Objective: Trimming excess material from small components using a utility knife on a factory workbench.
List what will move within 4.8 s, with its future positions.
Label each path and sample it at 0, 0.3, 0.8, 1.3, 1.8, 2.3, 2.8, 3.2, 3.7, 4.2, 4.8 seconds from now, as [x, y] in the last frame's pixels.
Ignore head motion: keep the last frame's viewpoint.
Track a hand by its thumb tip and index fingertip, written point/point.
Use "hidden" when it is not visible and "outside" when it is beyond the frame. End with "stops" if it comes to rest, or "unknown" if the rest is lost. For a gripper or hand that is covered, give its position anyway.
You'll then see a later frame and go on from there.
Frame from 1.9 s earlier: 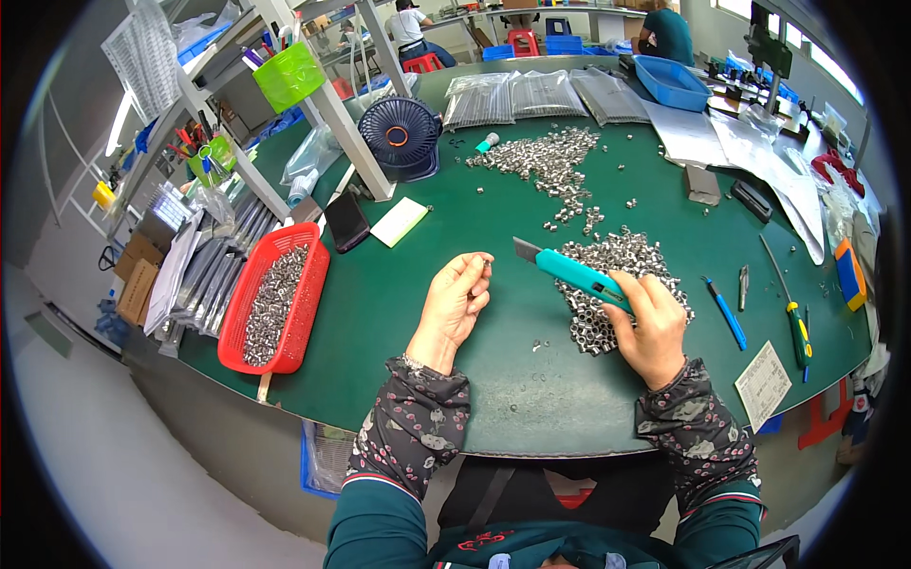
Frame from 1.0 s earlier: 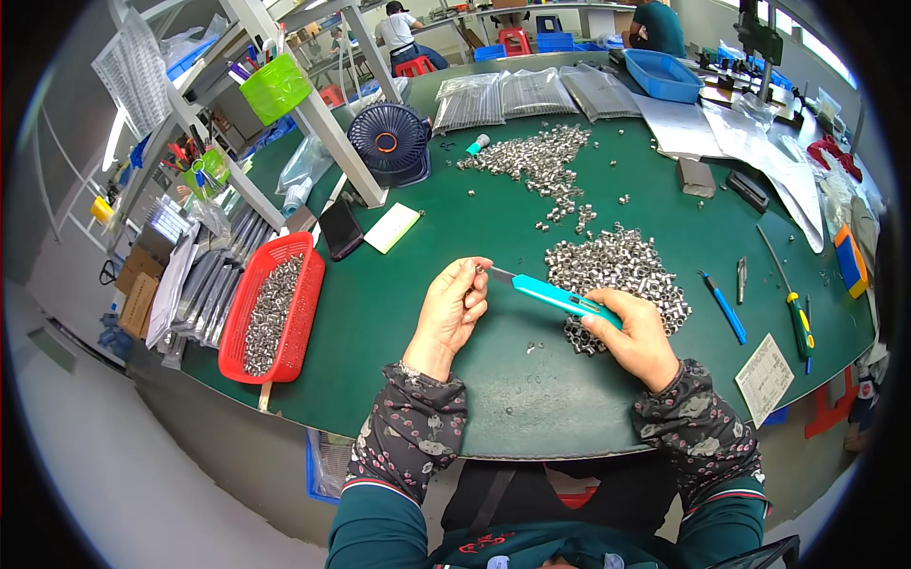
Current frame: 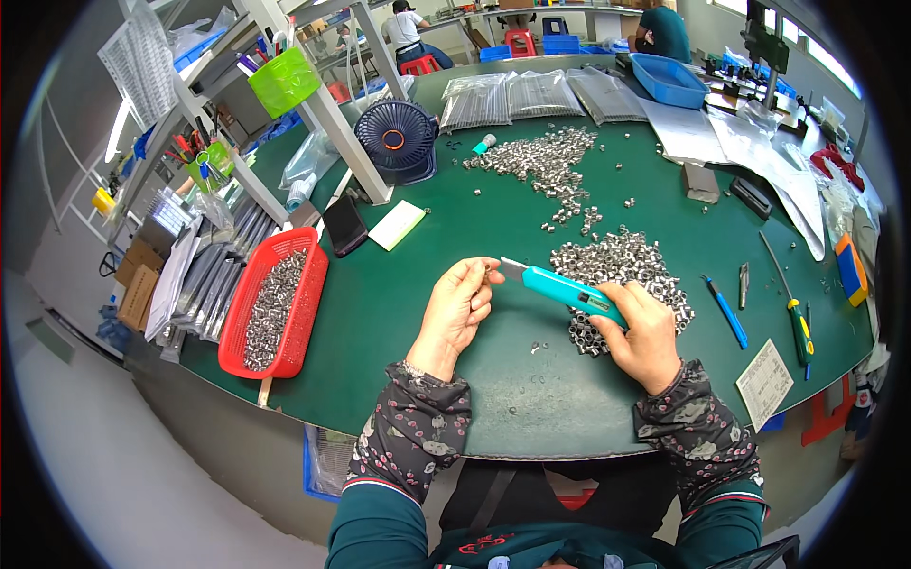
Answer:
teal utility knife: [567, 290] [565, 295] [563, 298] [559, 304] [563, 292] [560, 303] [563, 296] [560, 301] [565, 286] [559, 306] [594, 259]
left hand: [478, 260]/[492, 266] [474, 261]/[488, 262] [479, 261]/[490, 260] [480, 263]/[490, 266] [478, 262]/[485, 267] [483, 263]/[490, 267] [474, 261]/[486, 267] [479, 263]/[490, 262] [481, 266]/[491, 278] [480, 264]/[491, 279] [542, 309]/[543, 307]
right hand: [596, 320]/[605, 291] [594, 322]/[601, 296] [591, 326]/[596, 299] [587, 328]/[588, 309] [588, 328]/[596, 305] [587, 329]/[586, 318] [591, 325]/[599, 300] [588, 328]/[591, 307] [594, 322]/[604, 297] [589, 332]/[593, 307] [614, 297]/[622, 274]

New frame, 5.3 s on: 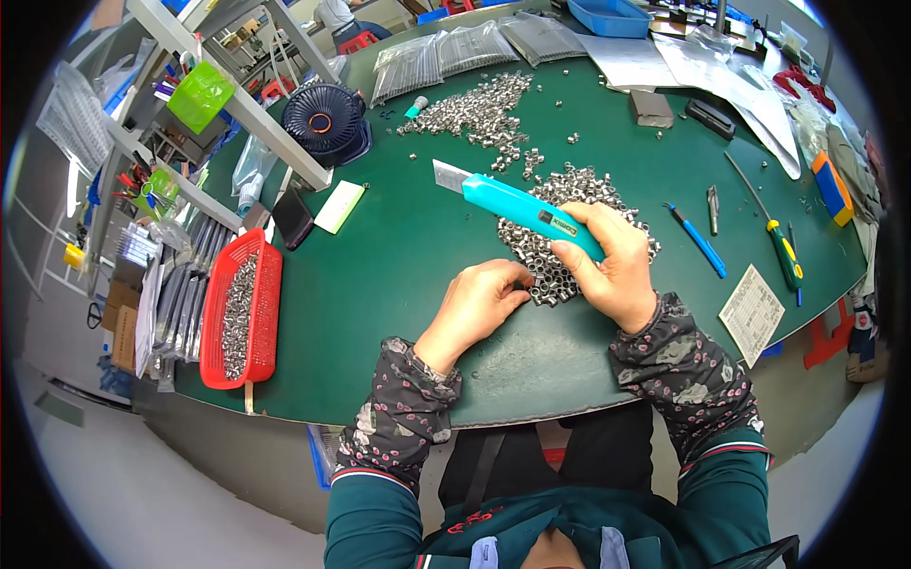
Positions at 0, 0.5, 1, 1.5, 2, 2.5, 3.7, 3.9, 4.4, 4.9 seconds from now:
teal utility knife: [522, 208] [530, 200] [514, 242] [510, 249] [521, 220] [500, 232] [507, 244] [504, 247] [497, 247] [509, 240]
handful of small metal rings: hidden [463, 260] [430, 227] [436, 236] [429, 237] [421, 224] stops
left hand: [524, 297]/[526, 284] [493, 259]/[491, 254] [417, 227]/[426, 222] [423, 226]/[435, 229] [419, 219]/[435, 234] [411, 220]/[424, 219] [414, 224]/[429, 223] [412, 223]/[426, 226] [415, 222]/[430, 240] [412, 221]/[429, 226]
right hand: [556, 245]/[565, 212] [564, 235]/[571, 208] [548, 268]/[548, 247] [544, 271]/[546, 249] [555, 250]/[559, 225] [532, 252]/[533, 229] [539, 266]/[538, 243] [538, 267]/[536, 243] [541, 272]/[535, 239] [542, 262]/[543, 233]

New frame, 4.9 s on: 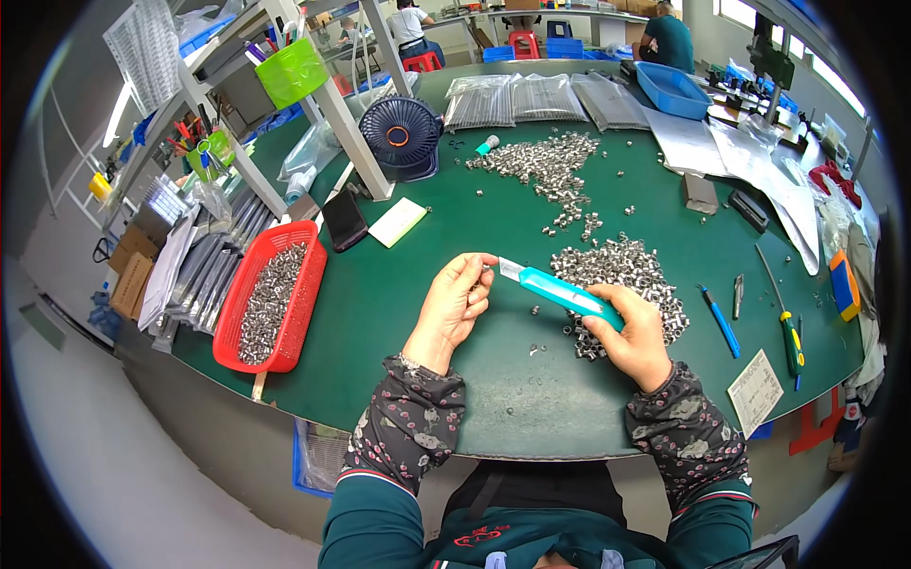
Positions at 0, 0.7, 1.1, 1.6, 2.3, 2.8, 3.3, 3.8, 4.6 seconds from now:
teal utility knife: [564, 293] [556, 306] [593, 262] [580, 270] [560, 300] [570, 285] [563, 298] [591, 266] [562, 296]
handful of small metal rings: [485, 266] [491, 283] [488, 300] [499, 288] [492, 270] stops
left hand: [475, 255]/[489, 263] [485, 261]/[494, 278] [498, 269]/[501, 280] [524, 287]/[520, 291] [482, 258]/[493, 267] [478, 256]/[494, 262] [482, 260]/[493, 260] [479, 255]/[493, 272] [477, 261]/[492, 265]
right hand: [589, 319]/[595, 294] [589, 329]/[592, 300] [613, 297]/[624, 269] [603, 306]/[611, 277] [586, 328]/[587, 302] [595, 315]/[604, 287] [588, 327]/[591, 298] [612, 304]/[621, 275] [589, 324]/[591, 296]

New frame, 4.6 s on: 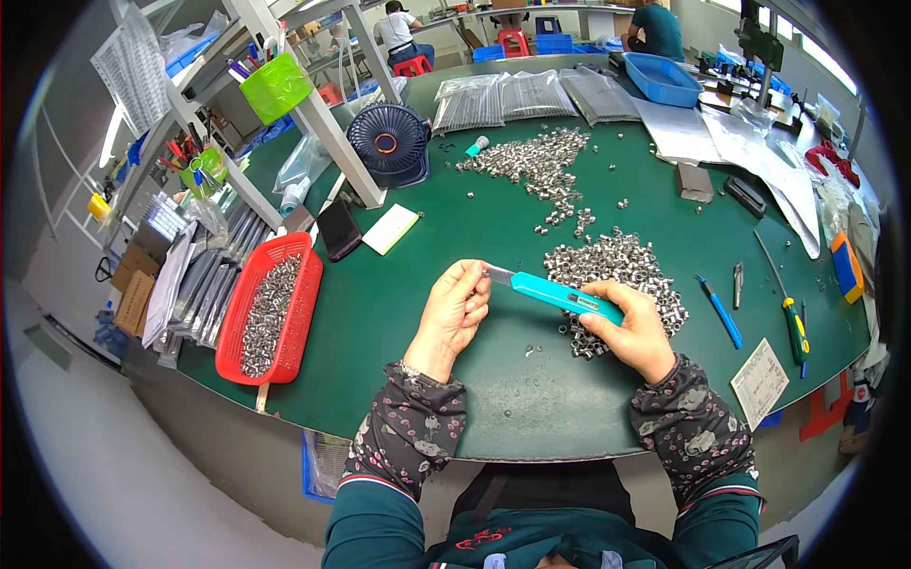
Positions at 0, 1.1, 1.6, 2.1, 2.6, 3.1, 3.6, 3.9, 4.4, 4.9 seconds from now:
teal utility knife: [557, 294] [556, 299] [554, 301] [560, 294] [556, 300] [567, 288] [566, 285] [564, 286] [590, 248] [582, 254]
left hand: [470, 264]/[485, 267] [477, 262]/[486, 279] [478, 263]/[478, 295] [471, 261]/[483, 274] [478, 269]/[486, 265] [469, 262]/[479, 259] [475, 261]/[481, 255] [478, 269]/[483, 261] [509, 285]/[511, 286] [556, 319]/[552, 310]
right hand: [584, 322]/[586, 293] [585, 323]/[590, 295] [587, 323]/[589, 294] [589, 319]/[592, 292] [583, 325]/[584, 300] [593, 313]/[597, 283] [589, 314]/[592, 284] [591, 314]/[590, 287] [608, 285]/[610, 262] [601, 289]/[606, 263]

